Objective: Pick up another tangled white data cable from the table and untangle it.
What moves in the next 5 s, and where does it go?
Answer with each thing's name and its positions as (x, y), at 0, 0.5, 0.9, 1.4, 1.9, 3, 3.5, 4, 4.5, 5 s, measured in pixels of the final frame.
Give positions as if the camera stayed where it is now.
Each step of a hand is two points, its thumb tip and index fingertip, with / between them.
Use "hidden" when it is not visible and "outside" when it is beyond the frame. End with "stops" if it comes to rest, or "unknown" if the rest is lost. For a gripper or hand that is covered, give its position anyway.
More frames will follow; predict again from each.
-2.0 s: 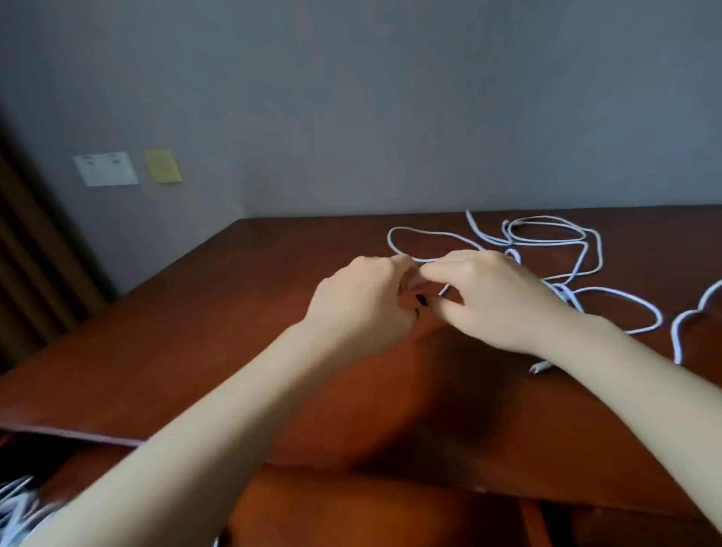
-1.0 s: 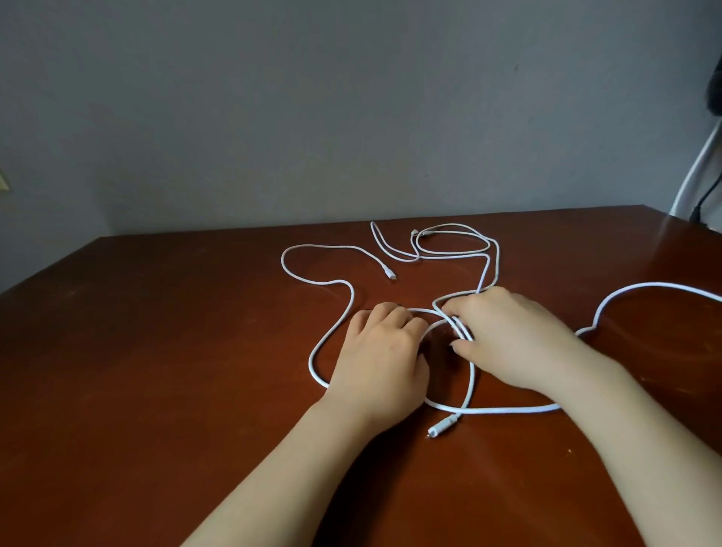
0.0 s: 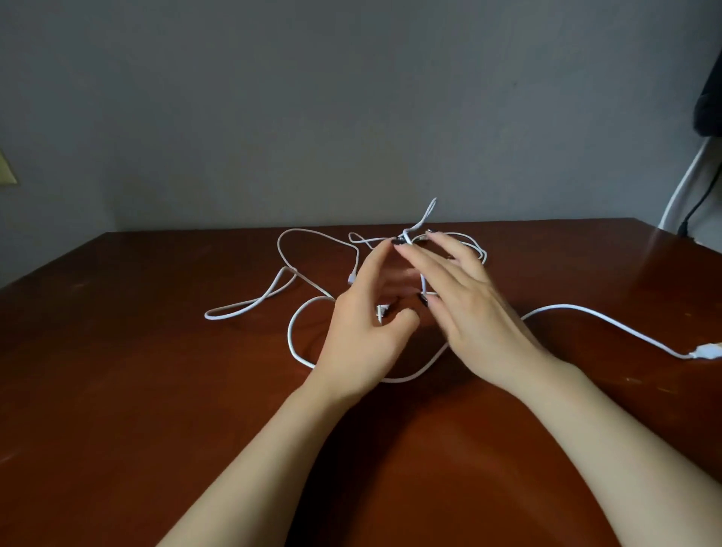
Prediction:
thick white USB cable: (408, 239) (355, 251) (358, 247) (389, 247) (419, 267) (365, 249) (390, 309) (416, 306) (395, 299) (411, 326)
left hand: (417, 310)/(410, 240) (362, 270)/(378, 274) (347, 263)/(377, 248) (369, 274)/(394, 254) (389, 288)/(428, 273) (367, 243)/(365, 223) (265, 229)/(310, 254) (349, 294)/(378, 246) (380, 282)/(385, 289) (349, 272)/(363, 261)
right hand: (431, 294)/(401, 242) (408, 326)/(367, 337) (426, 269)/(432, 233) (427, 330)/(416, 320) (450, 269)/(417, 270) (410, 302)/(371, 286) (469, 325)/(418, 289) (459, 276)/(422, 247) (403, 305)/(403, 303) (459, 259)/(437, 254)

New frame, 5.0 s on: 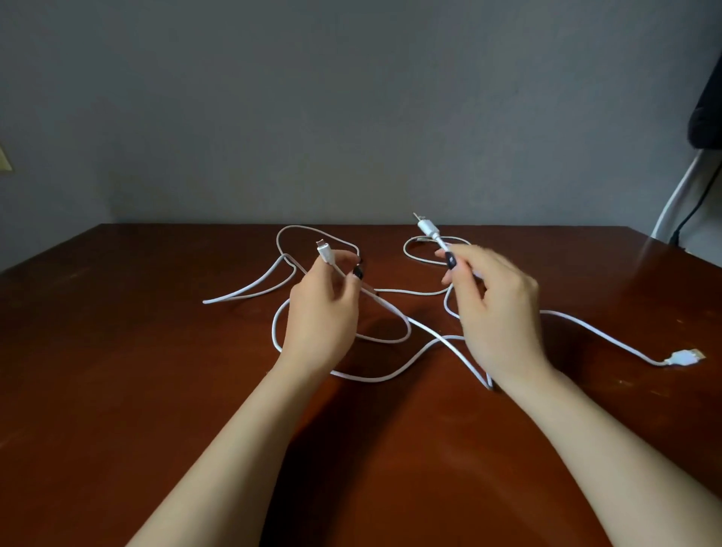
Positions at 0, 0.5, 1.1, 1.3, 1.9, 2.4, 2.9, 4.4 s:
thick white USB cable: (412, 323) (394, 302) (376, 289) (384, 282) (407, 330) (376, 336) (384, 344) (389, 220)
left hand: (350, 269)/(364, 259) (369, 257)/(394, 275) (338, 262)/(357, 270) (339, 257)/(358, 264) (370, 243)/(402, 239) (349, 229)/(377, 247) (369, 244)/(401, 259) (355, 265)/(375, 229)
right hand: (460, 259)/(438, 254) (409, 293)/(398, 284) (405, 301)/(414, 300) (413, 296)/(412, 300) (402, 286)/(394, 270) (377, 344)/(394, 347) (397, 308)/(385, 328) (448, 264)/(419, 249)

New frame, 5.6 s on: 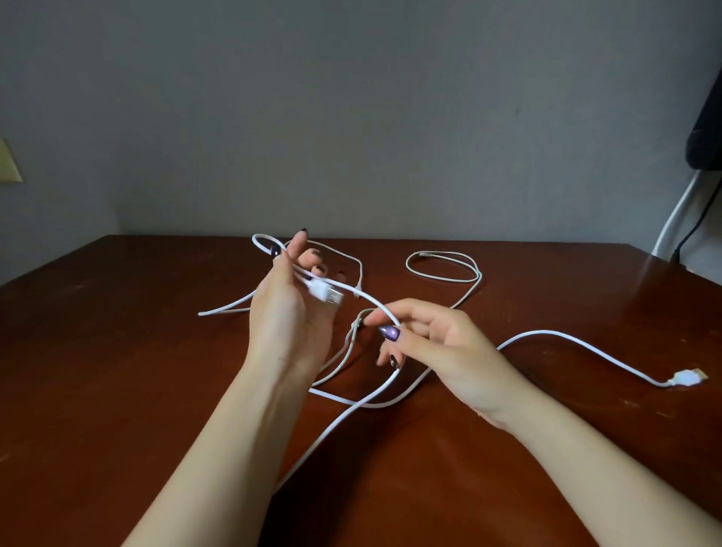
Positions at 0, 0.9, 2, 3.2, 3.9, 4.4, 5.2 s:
thick white USB cable: (355, 292) (356, 322) (359, 312) (365, 308) (364, 331) (409, 321) (375, 296)
left hand: (287, 247)/(311, 229) (303, 244)/(353, 247) (324, 268)/(327, 260) (309, 238)/(344, 235) (379, 254)/(391, 277) (428, 290)/(441, 303) (378, 272)/(412, 260)
right hand: (382, 328)/(364, 320) (398, 331)/(377, 330) (405, 322)/(388, 317) (386, 326)/(375, 296) (355, 372)/(365, 370) (393, 338)/(441, 298) (417, 291)/(408, 310)

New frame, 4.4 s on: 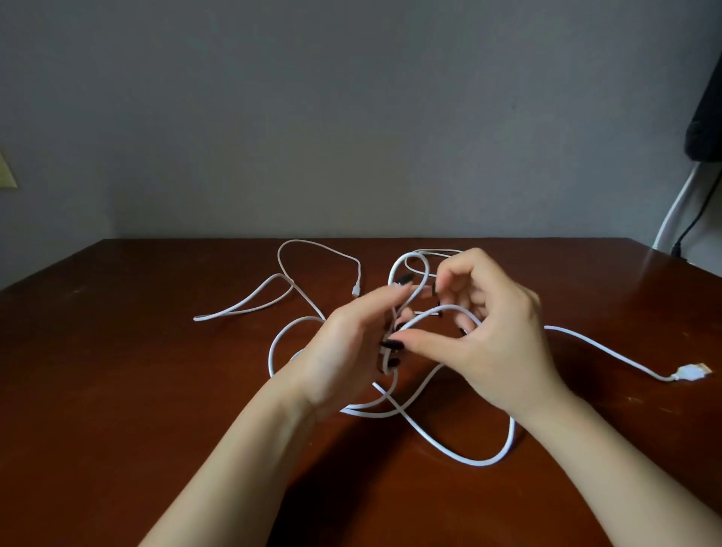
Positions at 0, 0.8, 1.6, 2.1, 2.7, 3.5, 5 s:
thick white USB cable: (406, 321) (372, 296) (406, 323) (426, 334) (361, 297) (375, 288) (314, 290)
left hand: (425, 289)/(439, 302) (374, 271)/(409, 258) (406, 324)/(442, 321) (423, 324)/(441, 360) (357, 272)/(378, 282) (384, 291)/(412, 309) (313, 259)/(312, 269)
right hand: (391, 339)/(439, 296) (415, 290)/(406, 309) (433, 286)/(433, 278) (436, 288)/(435, 289) (451, 287)/(424, 258) (412, 337)/(396, 328) (469, 286)/(451, 295)

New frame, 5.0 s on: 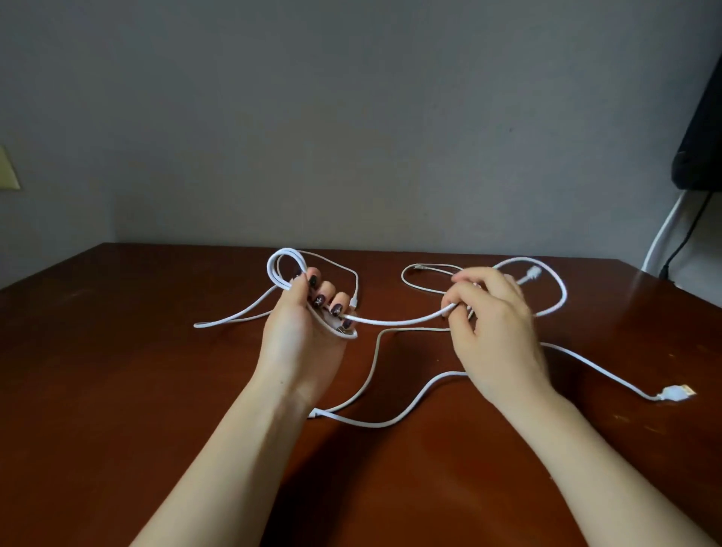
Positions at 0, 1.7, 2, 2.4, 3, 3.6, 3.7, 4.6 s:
thick white USB cable: (314, 302) (418, 356) (407, 341) (405, 345) (411, 330) (384, 311) (374, 308) (361, 294)
left hand: (313, 272)/(313, 282) (430, 324)/(430, 356) (436, 357)/(446, 356) (412, 338)/(437, 359) (409, 314)/(423, 341) (386, 294)/(404, 301) (370, 293)/(386, 294) (380, 293)/(392, 284)
right hand: (464, 302)/(447, 310) (395, 391)/(442, 313) (409, 354)/(426, 297) (446, 295)/(450, 306) (448, 303)/(432, 303) (434, 313)/(417, 268) (416, 335)/(407, 261) (383, 378)/(373, 288)

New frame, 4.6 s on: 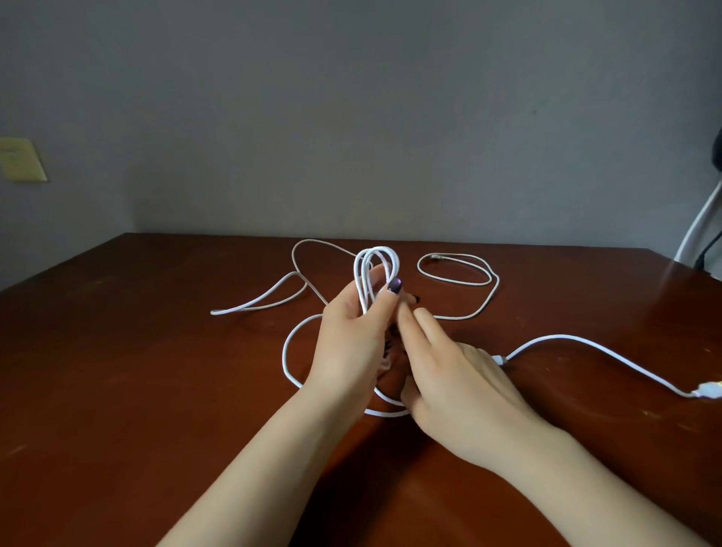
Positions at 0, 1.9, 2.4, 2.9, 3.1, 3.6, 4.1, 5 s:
thick white USB cable: (376, 282) (339, 291) (410, 336) (414, 342) (417, 351) (447, 368) (397, 286) (392, 294)
left hand: (396, 281)/(409, 271) (342, 254)/(356, 291) unknown
right hand: (399, 367)/(389, 276) (404, 347)/(449, 350) (422, 344)/(411, 339) (434, 364)/(423, 348) (437, 351)/(437, 349) (447, 360)/(458, 343) (471, 272)/(451, 276) (479, 290)/(458, 270)

